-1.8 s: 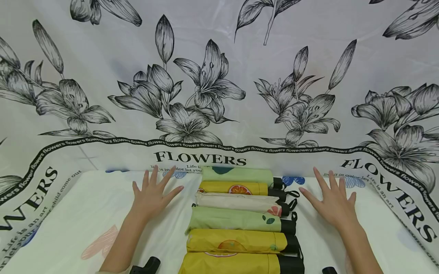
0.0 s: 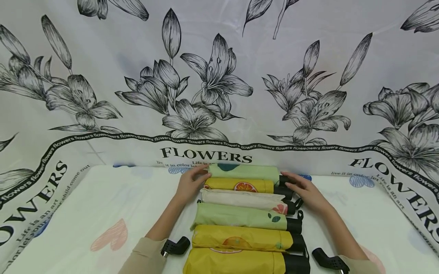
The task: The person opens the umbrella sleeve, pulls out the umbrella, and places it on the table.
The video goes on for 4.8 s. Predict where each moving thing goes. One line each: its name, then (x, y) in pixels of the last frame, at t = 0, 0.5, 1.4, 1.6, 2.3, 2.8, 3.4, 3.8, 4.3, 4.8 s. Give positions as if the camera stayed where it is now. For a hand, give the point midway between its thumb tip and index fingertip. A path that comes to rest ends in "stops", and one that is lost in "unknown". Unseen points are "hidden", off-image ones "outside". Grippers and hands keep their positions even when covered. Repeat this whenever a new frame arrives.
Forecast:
green and black folding umbrella: (283, 180) (283, 180) (285, 179) (285, 178) (287, 178) (292, 179) (295, 180) (297, 179) (300, 180) (303, 181)
right hand: (281, 179) (280, 179) (284, 177) (285, 176) (293, 176) (301, 178) (309, 179) (318, 180) (326, 182) (331, 182)

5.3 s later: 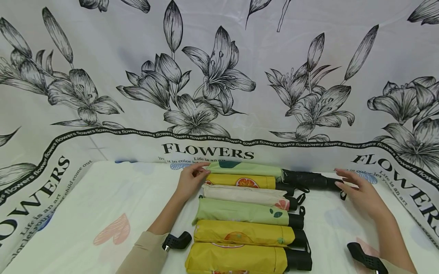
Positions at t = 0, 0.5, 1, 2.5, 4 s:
green and black folding umbrella: (307, 180) (304, 180) (302, 180) (308, 181) (326, 182)
right hand: (332, 176) (305, 172) (299, 177) (309, 180) (328, 181)

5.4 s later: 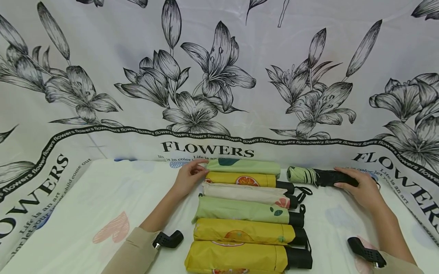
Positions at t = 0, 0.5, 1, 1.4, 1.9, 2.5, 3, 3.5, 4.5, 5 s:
left hand: (203, 167) (203, 165) (201, 170) (204, 177) (204, 178) stops
right hand: (332, 175) (334, 173) (326, 165) (306, 173) (290, 180) (286, 186) (284, 188) (285, 188) (299, 190) (306, 190)

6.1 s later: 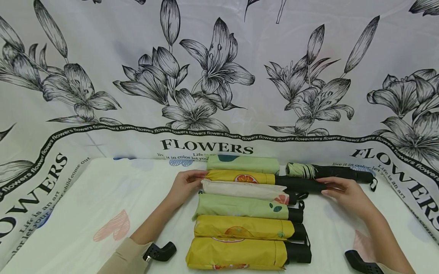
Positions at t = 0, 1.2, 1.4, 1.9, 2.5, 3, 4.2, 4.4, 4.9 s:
yellow and black folding umbrella: (298, 184) (305, 184) (306, 184) (306, 184) (305, 184) (305, 184) (305, 185) (305, 184) (310, 185)
right hand: (317, 188) (337, 189) (338, 188) (335, 178) (306, 180) (300, 184) (295, 186) (296, 186) (301, 187)

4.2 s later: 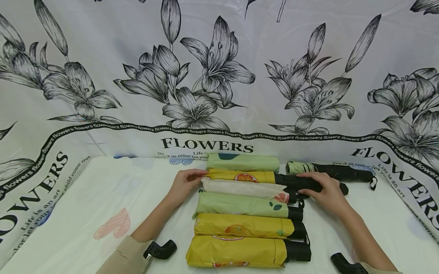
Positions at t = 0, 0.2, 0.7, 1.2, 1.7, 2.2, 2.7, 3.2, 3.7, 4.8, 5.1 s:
yellow and black folding umbrella: (305, 183) (305, 183) (310, 184) (316, 184) (323, 183) (331, 183) (339, 183) (335, 183) stops
right hand: (295, 185) (296, 185) (301, 185) (307, 185) (316, 185) (324, 183) (334, 184) (330, 184) (328, 184) (333, 176) (318, 176)

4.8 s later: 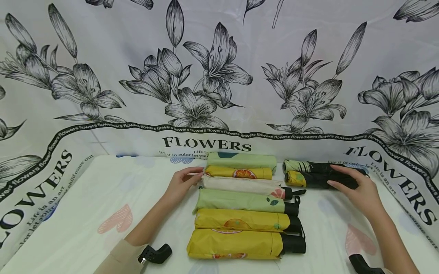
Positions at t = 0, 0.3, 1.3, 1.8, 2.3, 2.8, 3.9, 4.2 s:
left hand: (198, 173) (198, 175) (201, 181) stops
right hand: (328, 173) (313, 173) (288, 188) (284, 190) (283, 191) (284, 191) (288, 191) (289, 191)

